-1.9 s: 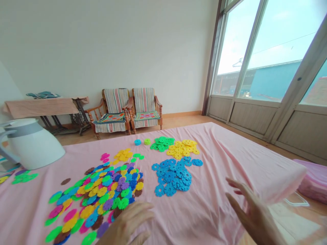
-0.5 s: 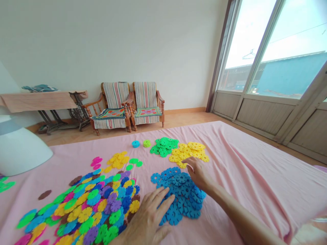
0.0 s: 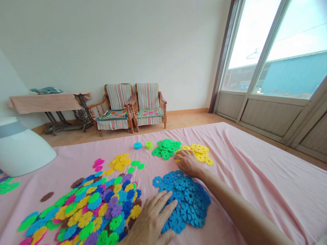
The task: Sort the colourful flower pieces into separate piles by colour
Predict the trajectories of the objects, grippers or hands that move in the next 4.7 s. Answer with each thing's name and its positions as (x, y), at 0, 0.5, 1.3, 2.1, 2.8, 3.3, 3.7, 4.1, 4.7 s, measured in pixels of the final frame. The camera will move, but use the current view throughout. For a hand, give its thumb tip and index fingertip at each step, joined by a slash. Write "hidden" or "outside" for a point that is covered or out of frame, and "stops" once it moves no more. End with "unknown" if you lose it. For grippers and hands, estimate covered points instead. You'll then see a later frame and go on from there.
pile of large blue flower pieces: (185, 197) (185, 197) (182, 198) (179, 191) (174, 188) stops
pile of large yellow flower pieces: (198, 153) (204, 152) (203, 157) stops
pile of mixed-colour flower pieces: (92, 210) (92, 210) (92, 210) (92, 210) (99, 225) (83, 233) stops
left hand: (174, 235)/(179, 204) (174, 234)/(179, 205) (157, 241)/(163, 208) (152, 234)/(159, 202) (77, 230)/(87, 206) (108, 208)/(119, 201) (97, 202)/(104, 204) (93, 199)/(102, 198) (98, 199)/(105, 186)
right hand: (178, 162)/(174, 159) (192, 155)/(187, 152) (204, 215)/(195, 181) (194, 186)/(193, 169) (153, 214)/(146, 199) (122, 209)/(117, 209) (123, 200)/(119, 204) (119, 195)/(117, 201) (113, 196)/(113, 200)

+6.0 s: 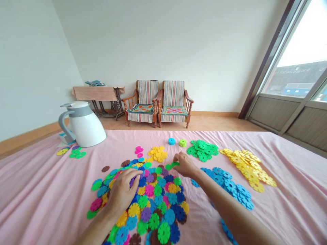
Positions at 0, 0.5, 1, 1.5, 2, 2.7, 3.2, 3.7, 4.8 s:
left hand: (139, 176)/(143, 174) (139, 176)/(143, 175) (142, 179)/(147, 175) (136, 181)/(143, 175) (134, 166)/(142, 165) (141, 174)/(144, 177) (139, 166)/(145, 165) (141, 168)/(143, 169) (145, 163)/(148, 165)
right hand: (173, 165)/(175, 162) (179, 160)/(179, 156) (174, 165)/(169, 162) (152, 181)/(141, 175) (176, 199)/(162, 197) (181, 193)/(172, 193) (185, 191)/(177, 195) (185, 191)/(181, 200) (185, 192)/(180, 198)

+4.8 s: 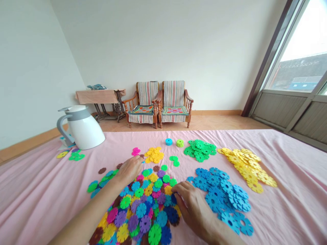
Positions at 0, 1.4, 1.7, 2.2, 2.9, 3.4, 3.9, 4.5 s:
small light blue flower piece: hidden (170, 190) (148, 170) (116, 156) stops
left hand: (141, 165)/(144, 167) (173, 196)/(171, 194) (148, 172)/(148, 171) (114, 156)/(115, 153) (135, 178)/(137, 178) (152, 187)/(153, 191) (161, 194)/(161, 198) (156, 195)/(151, 198)
right hand: (178, 193)/(173, 200) (171, 192)/(176, 197) (176, 186)/(174, 189) (177, 187)/(175, 188) (177, 187)/(175, 191) stops

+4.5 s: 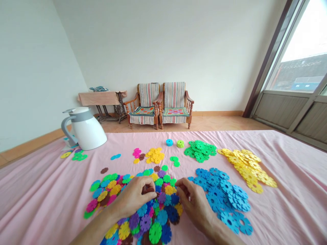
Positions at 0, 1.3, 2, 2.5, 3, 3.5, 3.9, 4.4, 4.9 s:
small green flower piece: hidden (115, 178) (117, 177) (117, 177) (148, 166) (170, 165) stops
left hand: (157, 194)/(152, 197) (116, 182)/(121, 179) (120, 179)/(121, 178) (120, 176)/(119, 179) (146, 165)/(150, 167) (162, 165)/(164, 166) (159, 176)/(162, 178) (143, 159)/(146, 161) (144, 158)/(145, 160)

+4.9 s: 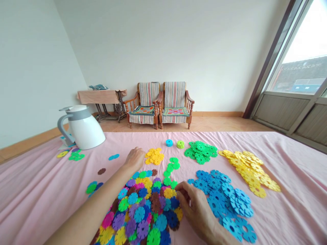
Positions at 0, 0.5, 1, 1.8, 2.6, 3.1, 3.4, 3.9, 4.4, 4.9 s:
small light blue flower piece: hidden (149, 174) (149, 174) (149, 174) (148, 174) (145, 174) (115, 157) (112, 163) stops
left hand: (143, 158)/(144, 161) (135, 159)/(142, 158) (132, 174)/(136, 180) (135, 180)/(139, 179) (144, 176)/(146, 173) (143, 175)/(142, 171) (119, 158)/(115, 157) (126, 177)/(126, 175) (119, 165)/(116, 172) (107, 183)/(110, 179)

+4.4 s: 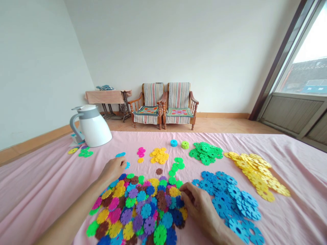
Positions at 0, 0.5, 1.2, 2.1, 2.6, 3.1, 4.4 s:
small light blue flower piece: hidden hidden hidden (101, 188) (95, 179) hidden (127, 155)
left hand: (125, 163)/(123, 169) (115, 179)/(117, 175) (117, 167)/(114, 168) (104, 190)/(97, 190) (99, 183)/(105, 175) unknown

